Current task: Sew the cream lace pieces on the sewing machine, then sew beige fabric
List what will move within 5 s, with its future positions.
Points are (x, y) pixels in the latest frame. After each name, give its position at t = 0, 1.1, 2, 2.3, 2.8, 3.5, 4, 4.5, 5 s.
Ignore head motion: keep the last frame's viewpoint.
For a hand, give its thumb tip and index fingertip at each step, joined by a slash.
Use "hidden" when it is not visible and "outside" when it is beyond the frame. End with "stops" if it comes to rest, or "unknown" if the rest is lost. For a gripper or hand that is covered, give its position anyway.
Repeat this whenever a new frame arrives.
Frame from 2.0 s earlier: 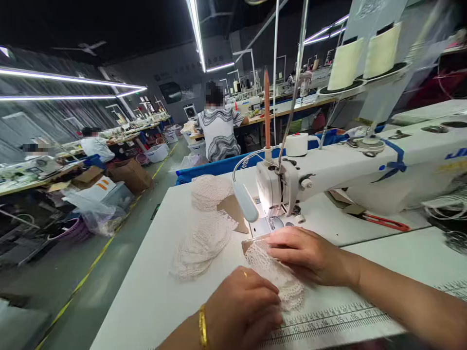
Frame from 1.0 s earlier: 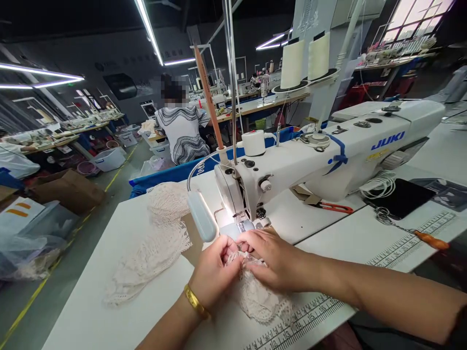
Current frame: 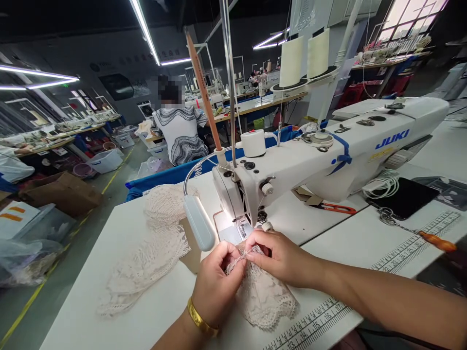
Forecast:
cream lace piece: (263, 292) (265, 288) (264, 273) (264, 270) (248, 246) (243, 241) (246, 246) (250, 245) (252, 255)
left hand: (245, 258)/(237, 264) (246, 254)/(252, 256) (246, 253)/(251, 246) (245, 252)/(249, 244) (239, 250)/(243, 262) (237, 248)/(238, 258) (248, 252)/(250, 258) (247, 249)/(250, 251) (245, 269)/(260, 275)
right hand: (249, 255)/(250, 257) (255, 243)/(258, 255) (261, 234)/(260, 244) (261, 235)/(259, 244) (258, 250)/(263, 259) (253, 233)/(252, 241) (255, 240)/(256, 249) (267, 239)/(261, 245) (276, 263)/(279, 269)

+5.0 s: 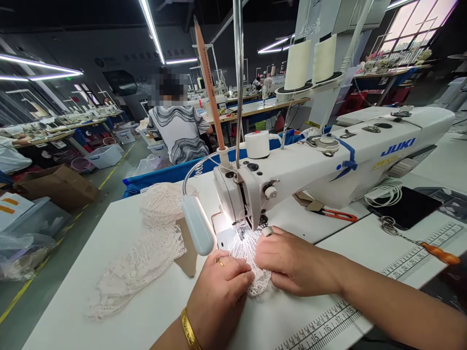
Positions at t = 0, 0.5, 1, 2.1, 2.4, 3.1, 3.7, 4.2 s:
cream lace piece: (250, 261) (246, 254) (244, 244) (238, 241) (235, 237) (235, 233) (234, 232) (240, 249)
left hand: (243, 275)/(258, 282) (241, 265)/(254, 271) (238, 253)/(249, 257) (237, 262)/(248, 265) (236, 258)/(248, 260) (235, 250)/(245, 248) (236, 249)/(245, 246) (243, 263)/(241, 274)
right hand: (275, 270)/(278, 277) (269, 259)/(271, 267) (260, 245)/(255, 254) (267, 253)/(265, 262) (267, 249)/(260, 256) (266, 241)/(255, 246) (264, 239)/(251, 243) (263, 247)/(253, 256)

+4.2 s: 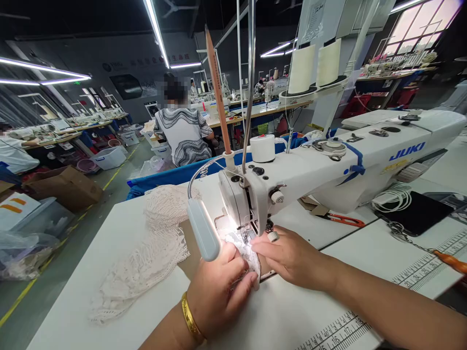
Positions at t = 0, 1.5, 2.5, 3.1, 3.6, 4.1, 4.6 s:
cream lace piece: (244, 253) (246, 251) (234, 235) (230, 230) (244, 286) (249, 319) (260, 312)
left hand: (247, 268)/(245, 279) (253, 275)/(262, 278) (239, 256)/(249, 255) (238, 254)/(238, 239) (244, 281)/(240, 301) (230, 260)/(229, 271) (253, 278)/(249, 262)

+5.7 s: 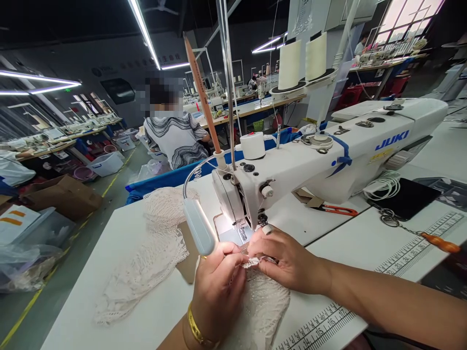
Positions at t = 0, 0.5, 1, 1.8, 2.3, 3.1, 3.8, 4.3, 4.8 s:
cream lace piece: (259, 301) (289, 298) (278, 292) (279, 282) (271, 272) (255, 251) (251, 248) (251, 247) (249, 245)
left hand: (235, 261)/(248, 260) (296, 326)/(279, 312) (252, 266)/(250, 276) (245, 258)/(252, 252) (245, 257)/(251, 250) (241, 256)/(248, 252) (247, 262)/(257, 267) (244, 254)/(252, 253) (244, 259)/(253, 262)

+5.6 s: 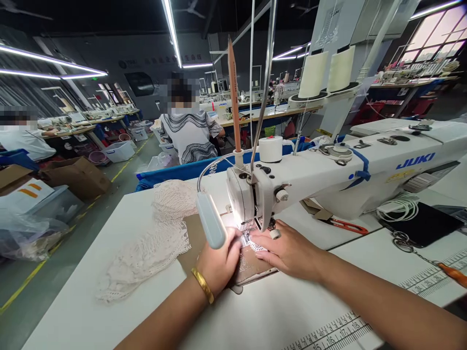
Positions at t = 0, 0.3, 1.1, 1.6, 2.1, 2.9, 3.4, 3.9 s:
cream lace piece: (250, 241) (250, 239) (246, 250) (247, 249) (242, 244) (239, 234) stops
left hand: (236, 239)/(242, 238) (235, 234)/(240, 235) (243, 255)/(251, 255) (244, 257)/(252, 253) (244, 259)/(256, 262) (239, 243)/(242, 250) (240, 239)/(243, 245) (241, 241)/(246, 245)
right hand: (258, 251)/(253, 246) (260, 252)/(256, 249) (266, 253)/(262, 262) (267, 253)/(265, 263) (268, 253)/(262, 263) (264, 246)/(253, 245) (258, 238)/(251, 242) (256, 240)/(255, 247)

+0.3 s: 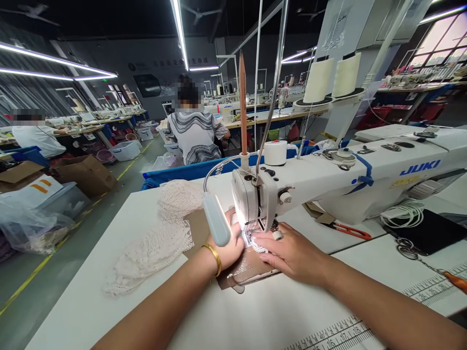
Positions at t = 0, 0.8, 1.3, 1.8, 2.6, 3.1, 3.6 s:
cream lace piece: (252, 240) (248, 250) (249, 249) (244, 244) (242, 235) stops
left hand: (238, 235)/(242, 235) (246, 255)/(253, 255) (246, 257)/(254, 254) (246, 259)/(257, 262) (241, 243)/(244, 250) (242, 239)/(246, 245) (243, 241)/(248, 245)
right hand: (262, 253)/(258, 250) (268, 254)/(263, 262) (269, 254)/(267, 264) (270, 254)/(263, 263) (266, 247)/(255, 245) (260, 239)/(253, 242) (258, 241)/(257, 248)

